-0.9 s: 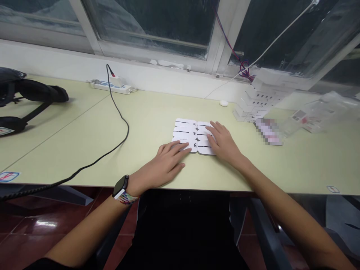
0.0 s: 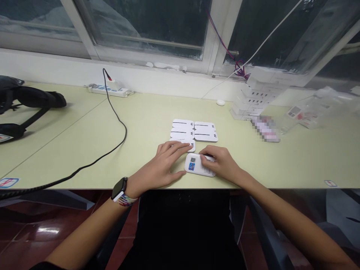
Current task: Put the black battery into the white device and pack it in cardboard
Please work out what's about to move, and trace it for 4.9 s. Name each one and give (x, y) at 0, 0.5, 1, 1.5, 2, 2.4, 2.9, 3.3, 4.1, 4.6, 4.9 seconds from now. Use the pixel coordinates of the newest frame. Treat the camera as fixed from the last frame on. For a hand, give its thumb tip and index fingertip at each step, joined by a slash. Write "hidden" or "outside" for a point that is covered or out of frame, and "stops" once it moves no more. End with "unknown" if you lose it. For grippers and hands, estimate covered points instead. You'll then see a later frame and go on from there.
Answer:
white device with black stripe: (200, 165) (193, 168) stops
white back cover: (200, 164) (192, 168) (190, 168) (189, 168) (189, 168) (189, 170) (188, 170) (188, 170) (209, 133) (205, 132) (206, 132)
left hand: (186, 170)/(194, 148) (190, 180)/(196, 158) (188, 177)/(195, 157) (189, 177)/(198, 156) (189, 177)/(195, 155) (188, 179)/(195, 155) (188, 180)/(193, 160) (186, 178)/(193, 160) (188, 179)/(191, 154) (188, 184)/(192, 155) (183, 180)/(191, 153)
right hand: (201, 157)/(200, 160) (212, 177)/(203, 175) (206, 175)/(201, 178) (206, 173)/(201, 175) (204, 172)/(198, 175) (204, 179)/(196, 171) (204, 172)/(195, 169) (209, 171)/(195, 169) (218, 133)/(219, 130) (218, 134)/(220, 132) (195, 164)/(196, 167)

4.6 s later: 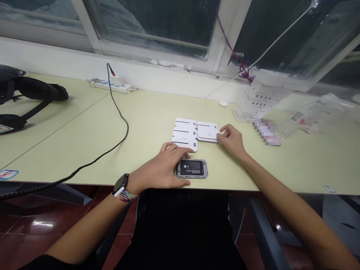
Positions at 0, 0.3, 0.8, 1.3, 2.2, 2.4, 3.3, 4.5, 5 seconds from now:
black battery: (192, 168) (191, 168) hidden hidden (206, 167) (212, 166) (217, 169) (216, 169) (217, 165)
left hand: (189, 183)/(194, 155) (184, 179)/(193, 153) (182, 176)/(191, 142) (182, 176)/(190, 142) (185, 180)/(191, 142) (184, 180)/(191, 142) (185, 180)/(192, 145) stops
right hand: (220, 135)/(222, 133) (196, 164)/(197, 167) (183, 167)/(182, 171) (184, 170)/(184, 174) (209, 171)/(211, 163) (219, 173)/(217, 157) (225, 176)/(226, 159) (225, 177)/(225, 158) (224, 171)/(227, 149)

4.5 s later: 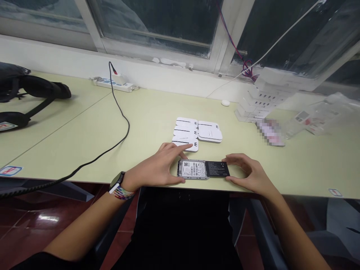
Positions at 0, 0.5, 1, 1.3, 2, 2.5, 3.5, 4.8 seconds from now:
white back cover: (210, 133) (210, 133) (210, 133) (210, 133) (210, 133) (208, 135) (193, 168) (193, 168)
black battery: (217, 169) (218, 165) (199, 163) (194, 168) (194, 168) (193, 168) hidden hidden
left hand: (185, 180)/(192, 145) (184, 179)/(193, 146) (184, 180)/(193, 146) (185, 180)/(189, 138) (185, 179)/(192, 144) (185, 180)/(192, 143) (186, 181)/(193, 160) (182, 174)/(197, 162)
right hand: (226, 178)/(226, 159) (225, 172)/(228, 149) (198, 172)/(198, 139) (190, 176)/(182, 152) (205, 178)/(195, 160) (217, 143)/(213, 144) (197, 173)/(194, 161) (202, 174)/(194, 161)

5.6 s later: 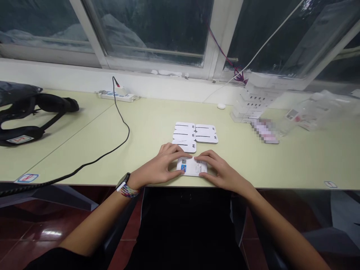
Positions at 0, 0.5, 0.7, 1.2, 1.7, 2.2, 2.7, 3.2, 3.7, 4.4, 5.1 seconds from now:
white device with black stripe: (192, 167) (195, 166) (195, 166) (194, 167) (201, 157) (205, 121) (204, 120) (204, 123) (205, 126) stops
white device with black stripe: (207, 138) (207, 138) (207, 138) (207, 138) (207, 138) (207, 138) (207, 138) (207, 141) (207, 147) stops
white device with black stripe: (205, 128) (205, 128) (205, 128) (205, 128) (205, 128) (205, 128) (205, 128) (205, 131) (206, 136) stops
white device with black stripe: (184, 146) (184, 146) (184, 146) (184, 146) (184, 146) (184, 146) (184, 146) (184, 146) (184, 146) (185, 148) (183, 158)
left hand: (185, 171)/(193, 157) (186, 167)/(185, 167) (186, 167)/(186, 165) (186, 170)/(188, 166) (182, 157)/(190, 145) (182, 161)/(190, 151) (183, 165)/(190, 152) (182, 164)/(190, 152) (182, 164)/(190, 152) (181, 161)/(187, 153) (182, 161)/(184, 153)
right hand: (200, 174)/(193, 160) (205, 169)/(199, 168) (204, 168)/(200, 169) (208, 168)/(193, 161) (206, 166)/(201, 152) (207, 124)/(203, 120) (205, 123)/(202, 119) (200, 130)/(200, 123) (200, 135)/(199, 127) (191, 155)/(188, 151) (191, 158)/(186, 153)

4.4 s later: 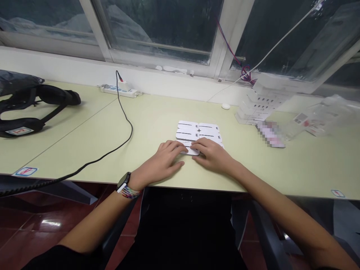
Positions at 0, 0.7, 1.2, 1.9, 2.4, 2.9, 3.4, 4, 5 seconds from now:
white device with black stripe: (211, 149) (211, 149) (211, 149) (211, 148) (211, 170) (194, 170) (191, 169) stops
white device with black stripe: (188, 149) (186, 158) (185, 156) (186, 146) stops
left hand: (183, 161)/(190, 154) (184, 161)/(187, 154) (182, 158)/(190, 152) (183, 158)/(189, 145) (187, 161)/(194, 148) (192, 182)/(194, 163) (187, 176)/(191, 163) (187, 179)/(192, 165) (188, 179)/(191, 166)
right hand: (193, 156)/(190, 152) (194, 159)/(188, 154) (195, 156)/(185, 156) (200, 152)/(194, 144) (217, 180)/(210, 168) (200, 159)/(198, 162) (208, 179)/(199, 175) (205, 174)/(204, 175) (203, 177)/(197, 178)

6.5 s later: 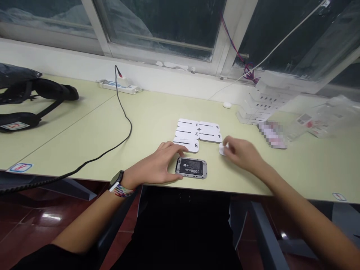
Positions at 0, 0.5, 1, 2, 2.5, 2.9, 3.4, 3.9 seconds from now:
black battery: (191, 167) hidden hidden (216, 166) stops
right hand: (226, 149)/(225, 149) (184, 167)/(185, 170) (184, 168)/(181, 171) (224, 172)/(224, 158) (224, 172)/(223, 157) stops

